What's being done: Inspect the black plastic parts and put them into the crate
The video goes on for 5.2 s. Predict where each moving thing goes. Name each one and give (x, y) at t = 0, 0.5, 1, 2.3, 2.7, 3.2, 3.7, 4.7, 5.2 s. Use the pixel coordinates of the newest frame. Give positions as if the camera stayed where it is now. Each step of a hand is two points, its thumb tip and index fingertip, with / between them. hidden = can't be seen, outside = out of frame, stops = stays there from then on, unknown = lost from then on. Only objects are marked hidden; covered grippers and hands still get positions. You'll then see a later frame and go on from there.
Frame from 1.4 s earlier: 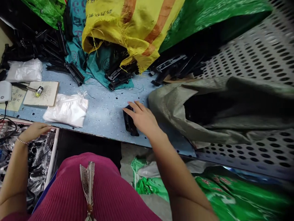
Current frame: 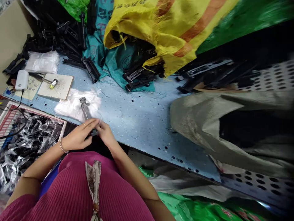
black plastic part: hidden hidden (157, 67) (133, 120) (135, 123) stops
black plastic part: hidden hidden hidden (162, 67) (145, 88) (134, 100) (125, 111) (162, 115) (162, 115)
black plastic part: hidden hidden hidden hidden (135, 68) (135, 68) (120, 85) (123, 97) (123, 109)
black plastic part: hidden hidden hidden hidden hidden hidden hidden (150, 61) (144, 63)
left hand: (93, 137)/(103, 125) (54, 128)/(53, 129) (68, 128)/(67, 129) (122, 115)/(121, 113) (124, 95)/(124, 97) unknown
right hand: (91, 123)/(91, 124) (88, 130)/(85, 128) (134, 78)/(134, 79) (141, 76)/(145, 78) (144, 96)/(133, 97) (131, 93)/(125, 101) (125, 89)/(118, 87) (115, 112)/(114, 118) (131, 72)/(127, 65)

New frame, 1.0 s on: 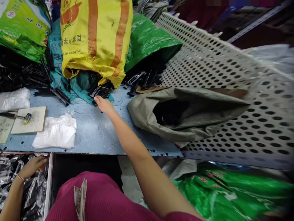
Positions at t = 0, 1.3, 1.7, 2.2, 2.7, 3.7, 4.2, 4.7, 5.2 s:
black plastic part: (99, 96) (102, 135) (96, 142) stops
black plastic part: hidden (106, 92) (100, 108) (97, 118) (95, 129) (107, 133) stops
black plastic part: hidden hidden (91, 93) (91, 93) (86, 107) (88, 119) (95, 125) (98, 128) (98, 128)
black plastic part: hidden hidden hidden hidden hidden (97, 89) (97, 88) (82, 108) (87, 111)
left hand: (52, 161)/(52, 162) (98, 130)/(97, 128) (91, 115)/(93, 115) unknown
right hand: (96, 99)/(96, 99) (99, 97)/(103, 97) (106, 111)/(100, 113) (94, 113)/(94, 119) (91, 109)/(86, 108) (88, 132)/(90, 137) (93, 94)/(88, 90) (94, 117)/(87, 113) (88, 126)/(89, 130)

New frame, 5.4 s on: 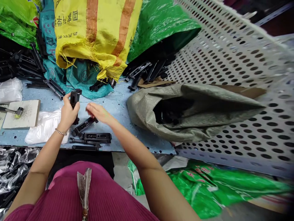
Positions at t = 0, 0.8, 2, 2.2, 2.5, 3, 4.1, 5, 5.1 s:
black plastic part: (85, 146) (85, 146) (85, 146) (103, 148) (114, 133) (107, 131) stops
black plastic part: (97, 138) (97, 138) (97, 138) (97, 138) (106, 115) (98, 111) stops
black plastic part: (75, 104) (83, 107) (82, 112) (81, 114) (87, 126) (80, 134) (64, 140) hidden hidden
black plastic part: (97, 85) (87, 107) (90, 127) (90, 127) (90, 127) (90, 127) (90, 127) (90, 131) (83, 133)
left hand: (80, 105)/(74, 96) (89, 108)/(85, 102) (87, 109)/(84, 104) (87, 112)/(83, 106) (88, 117)/(84, 114) (70, 130)/(73, 133) (51, 134)/(54, 120) unknown
right hand: (87, 106)/(85, 110) (91, 124)/(82, 123) (93, 149)/(88, 145) (113, 145)/(107, 142) (116, 122)/(110, 123) (91, 133)/(88, 128) (72, 142)/(71, 149) (86, 122)/(83, 125) (86, 122)/(80, 125)

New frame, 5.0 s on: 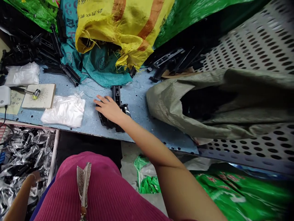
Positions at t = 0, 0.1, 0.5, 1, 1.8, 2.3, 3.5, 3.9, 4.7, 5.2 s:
black plastic part: (118, 125) (118, 125) (118, 125) (118, 125) (118, 125) (118, 125) (96, 119) (88, 119) (90, 106) (85, 120)
black plastic part: (104, 117) (98, 118) (99, 100) (87, 99) (81, 124) (82, 117) hidden hidden hidden hidden
right hand: (101, 109)/(96, 112) (101, 108)/(94, 111) (98, 108)/(95, 109) (86, 106)/(84, 109) (85, 126)/(83, 131) (80, 121)/(76, 125) (108, 117)/(106, 109) (98, 116)/(93, 113) (89, 115)/(85, 109) (90, 124)/(88, 123)

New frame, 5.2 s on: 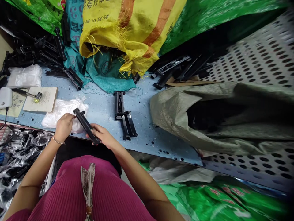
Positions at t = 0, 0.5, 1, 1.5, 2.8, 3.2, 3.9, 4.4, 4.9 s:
black plastic part: (129, 125) (129, 125) (129, 125) (129, 125) (129, 125) (129, 125) (129, 132) (119, 122) (94, 108)
black plastic part: (119, 105) (119, 105) (119, 105) (99, 109) (85, 105) (84, 123) hidden hidden hidden
left hand: (70, 120)/(75, 119) (72, 130)/(82, 119) (45, 160)/(47, 157) (56, 142)/(56, 144) (69, 118)/(74, 117) (66, 122)/(71, 107) unknown
right hand: (91, 130)/(88, 128) (85, 130)/(83, 134) (111, 112)/(101, 106) (106, 106)/(103, 104) (85, 113)/(84, 114) (89, 130)/(85, 135) (131, 131)/(132, 125) (119, 128)/(116, 126) (92, 113)/(89, 115)

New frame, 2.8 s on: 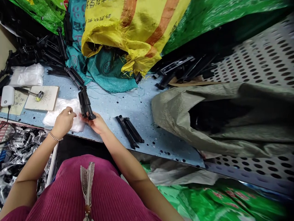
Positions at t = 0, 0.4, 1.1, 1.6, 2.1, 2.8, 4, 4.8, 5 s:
black plastic part: (130, 131) (130, 131) (129, 131) (120, 121) (94, 105) (80, 121) hidden hidden hidden
black plastic part: (86, 104) (84, 122) hidden hidden hidden hidden hidden hidden hidden
yellow woven sack with orange stripes: (132, 29) (132, 29) (132, 29) (132, 29) (132, 29) (132, 29) (132, 29) outside outside
left hand: (70, 117)/(75, 116) (67, 121)/(72, 106) unknown
right hand: (86, 113)/(85, 113) (89, 129)/(86, 134) (131, 131)/(133, 125) (120, 127)/(117, 126) (93, 113)/(89, 114) (86, 127)/(87, 122) (105, 103)/(101, 103) (149, 5)/outside (143, 34)/(147, 26)

